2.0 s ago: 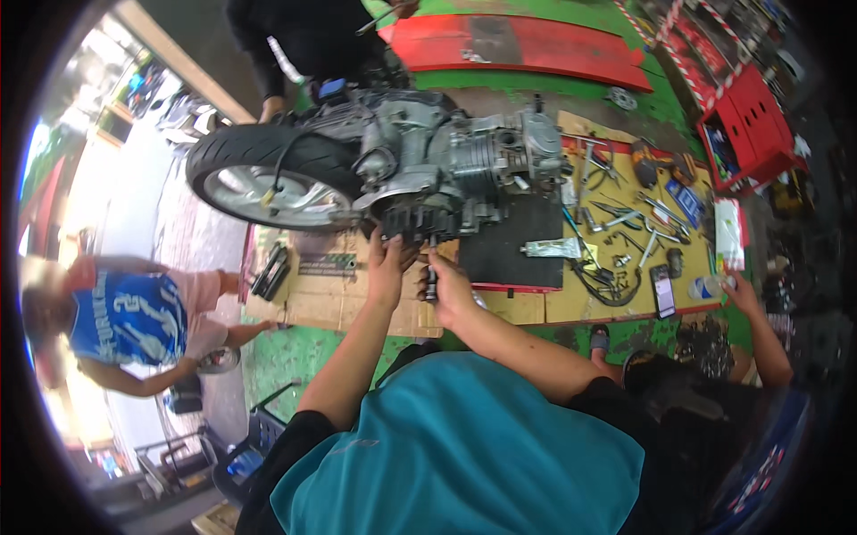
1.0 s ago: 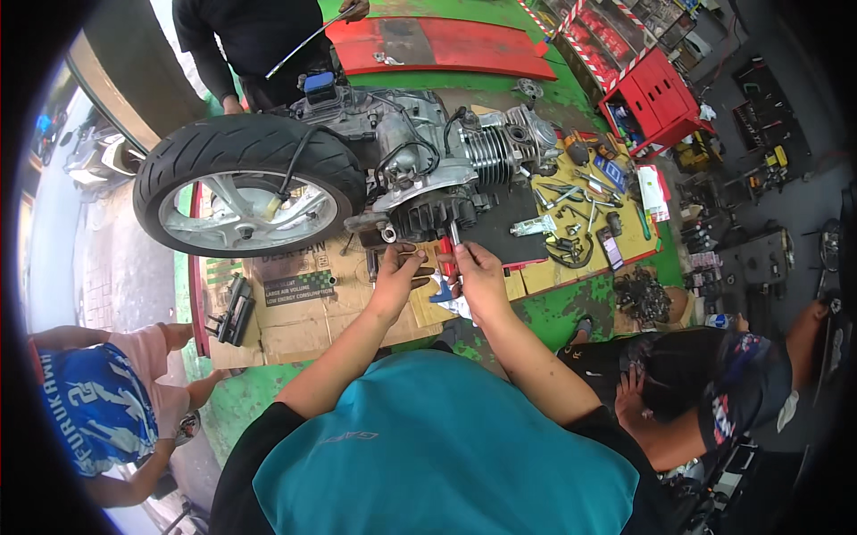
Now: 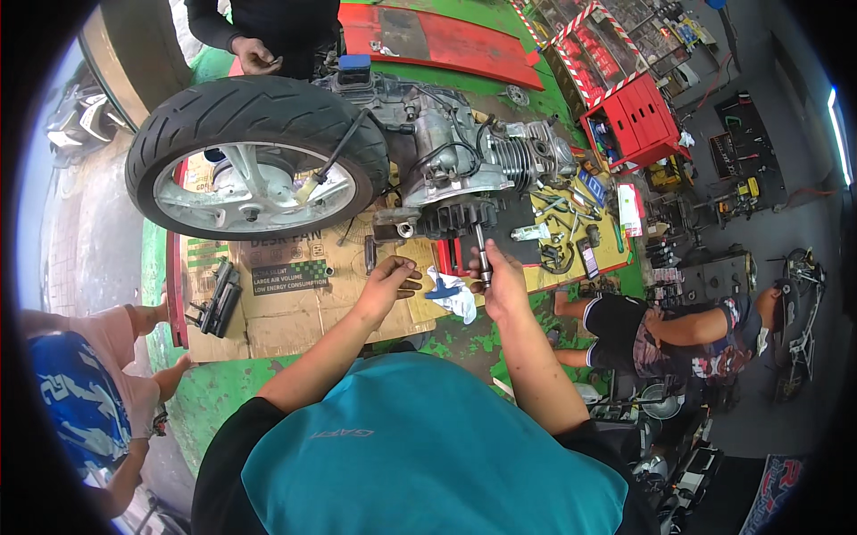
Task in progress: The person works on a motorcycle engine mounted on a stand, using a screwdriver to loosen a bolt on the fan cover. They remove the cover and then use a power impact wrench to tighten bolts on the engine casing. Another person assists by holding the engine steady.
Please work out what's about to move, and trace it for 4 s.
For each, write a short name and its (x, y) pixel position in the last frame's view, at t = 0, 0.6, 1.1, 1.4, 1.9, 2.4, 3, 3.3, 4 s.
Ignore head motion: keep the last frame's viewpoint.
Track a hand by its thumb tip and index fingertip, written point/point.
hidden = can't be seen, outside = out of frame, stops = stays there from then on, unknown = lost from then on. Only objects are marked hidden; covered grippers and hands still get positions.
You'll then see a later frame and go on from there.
long steel socket with adapter: (482, 254) (480, 256) (459, 252) (439, 249) (442, 254) (443, 265) (438, 263) stops
left hand: (408, 265)/(413, 266) (405, 262)/(409, 264) (401, 255)/(408, 259) (421, 248)/(428, 253) (430, 242)/(438, 251) (434, 246)/(439, 250) (432, 250)/(430, 249) (434, 256)/(433, 258) (433, 249)/(443, 249)
right hand: (487, 240)/(478, 249) (486, 234)/(475, 249) (448, 263)/(445, 264) (429, 260)/(427, 256) (445, 251)/(437, 253) (449, 268)/(427, 273) (442, 270)/(425, 285) (448, 269)/(426, 287) (440, 269)/(425, 289)

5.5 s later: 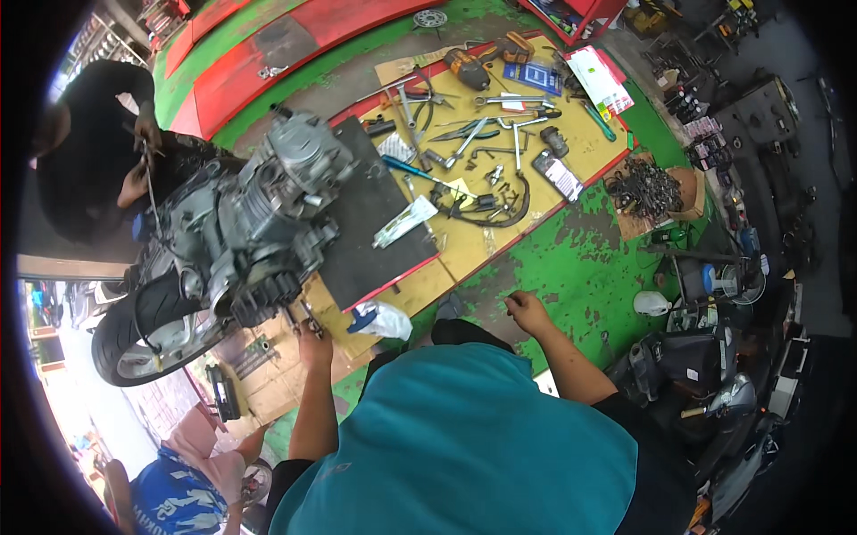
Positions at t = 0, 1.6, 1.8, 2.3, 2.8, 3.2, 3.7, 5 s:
left hand: (323, 330)/(305, 318) (333, 369)/(331, 376) (363, 364)/(357, 365) (394, 382)/(379, 378) (407, 391)/(393, 387) (405, 383)/(391, 382) (403, 380)/(387, 378) (432, 371)/(415, 374)
right hand: (507, 300)/(509, 303) (541, 207)/(540, 210) (556, 165)/(556, 163) (527, 143)/(527, 139) (522, 131)/(520, 130) (525, 129)/(524, 127) (529, 149)/(527, 146) (457, 120)/(452, 119)

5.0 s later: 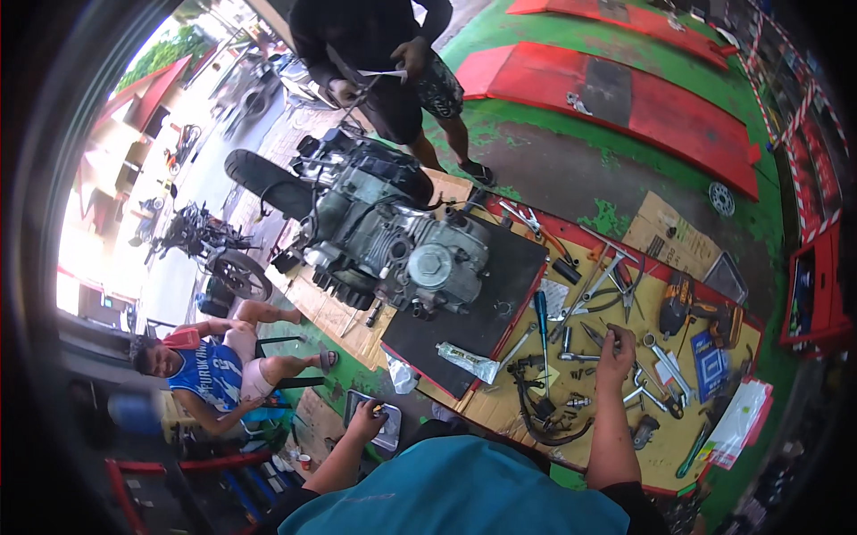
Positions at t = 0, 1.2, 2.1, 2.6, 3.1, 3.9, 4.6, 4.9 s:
long steel socket with adapter: (375, 313) (375, 313) (375, 313) (375, 313) (375, 313) (383, 307) (350, 370) (349, 411)
left hand: (387, 416)/(381, 404) (336, 393)/(331, 383) (330, 375)/(328, 369) (333, 372)/(332, 366) (324, 354)/(325, 351) (380, 324)/(383, 314) (351, 383)/(350, 378) (347, 425)/(344, 421)
right hand: (612, 335)/(611, 329) (310, 115)/(297, 91) (300, 120)/(297, 101) (321, 107)/(312, 91) (303, 131)/(295, 110) (250, 279)/(253, 234) (703, 331)/(709, 304) (696, 316)/(696, 305)

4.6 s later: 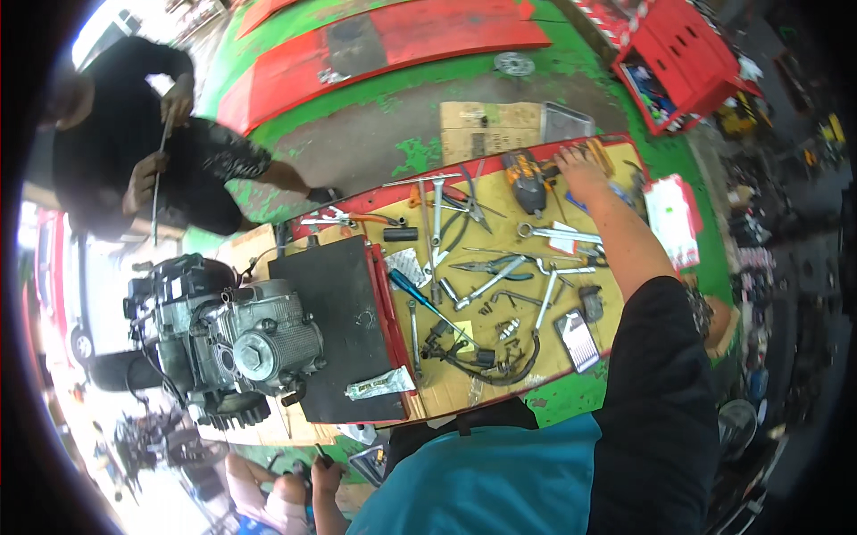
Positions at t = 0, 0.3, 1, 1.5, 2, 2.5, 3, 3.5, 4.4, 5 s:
long steel socket with adapter: (323, 457) (358, 487) (339, 438) outside outside outside outside outside (256, 446) (261, 408)
orange and black cordless impact wrench: (549, 174) (544, 171) (499, 437) outside outside outside outside outside (296, 481) (308, 459)
left hand: (335, 464)/(331, 461) (370, 496)/(365, 495) (352, 446)/(348, 430) (267, 530)/(268, 521) outside outside outside/(307, 532) (291, 528)/(290, 504) (213, 400)/(249, 402) (216, 402)/(258, 409)
right hand: (572, 180)/(559, 155) (555, 173)/(547, 165) (567, 370)/(574, 297) outside/(439, 519) outside outside outside outside (275, 469)/(276, 456) (296, 451)/(302, 435)

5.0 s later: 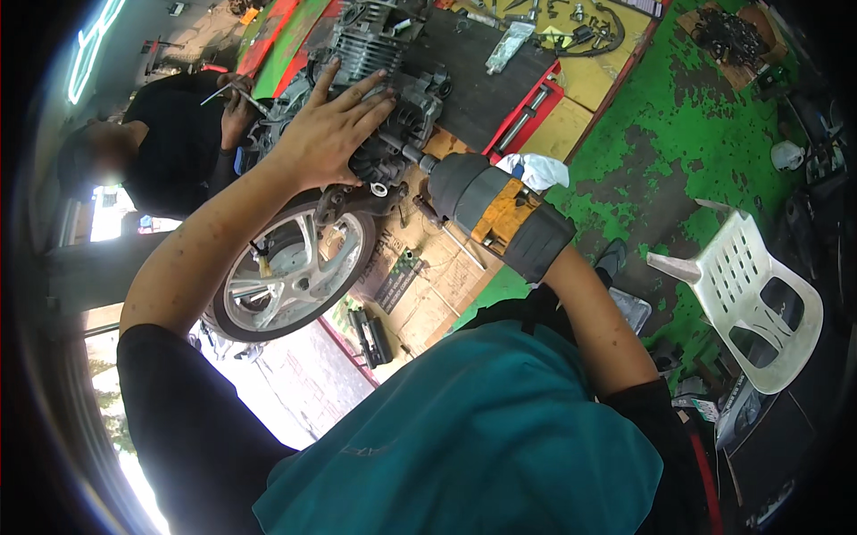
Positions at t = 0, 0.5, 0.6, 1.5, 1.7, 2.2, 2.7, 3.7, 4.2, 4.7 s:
long steel socket with adapter: (407, 150) (408, 157) (408, 165) (408, 194) (407, 191) (403, 194) (439, 171) (434, 166) (439, 250) (406, 235)
orange and black cordless impact wrench: (501, 214) (497, 223) (488, 228) (487, 247) (487, 244) (482, 253) (511, 236) (511, 219) (505, 274) (458, 252)
left hand: (353, 182)/(393, 100) (353, 187)/(389, 106) (353, 190)/(388, 109) (355, 186)/(388, 107) (357, 185)/(390, 105) (354, 189)/(389, 108) (353, 192)/(391, 109) (351, 193)/(387, 110) (364, 174)/(402, 101) (343, 318)/(304, 302)
right hand: (486, 234)/(481, 200) (489, 233)/(481, 203) (494, 230)/(486, 195) (468, 255)/(462, 232) (459, 252)/(453, 232) (473, 261)/(472, 246) (500, 247)/(503, 235) (482, 237)/(473, 206) (524, 280)/(505, 250) (475, 255)/(444, 238)

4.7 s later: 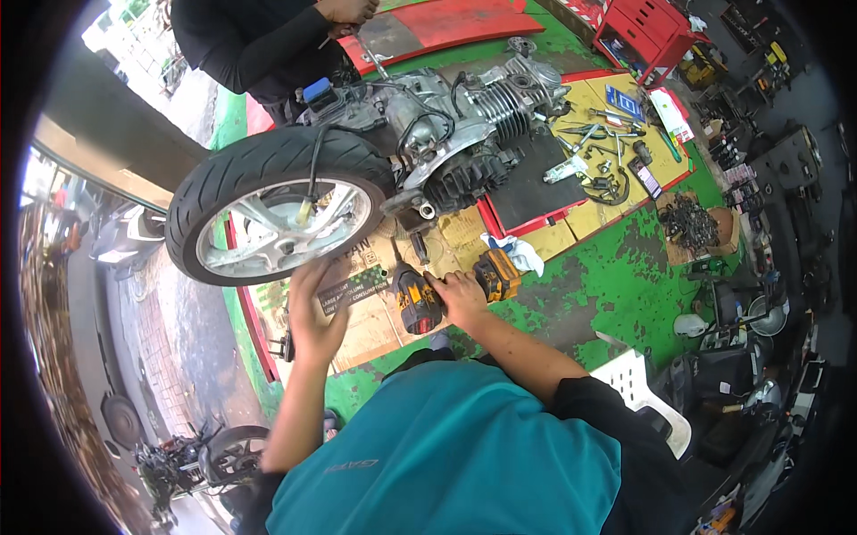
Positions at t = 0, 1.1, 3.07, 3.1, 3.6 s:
long steel socket with adapter: (396, 251) (412, 240) hidden hidden hidden
orange and black cordless impact wrench: (449, 290) (458, 281) (514, 232) stops
left hand: (343, 297)/(324, 262) (449, 306)/(447, 301) (572, 240)/(560, 229) (573, 242)/(561, 232) (581, 253)/(569, 241)
right hand: (446, 299)/(429, 272) (597, 333)/(596, 333) (630, 171)/(628, 164) (629, 171)/(627, 165) (621, 182)/(618, 179)

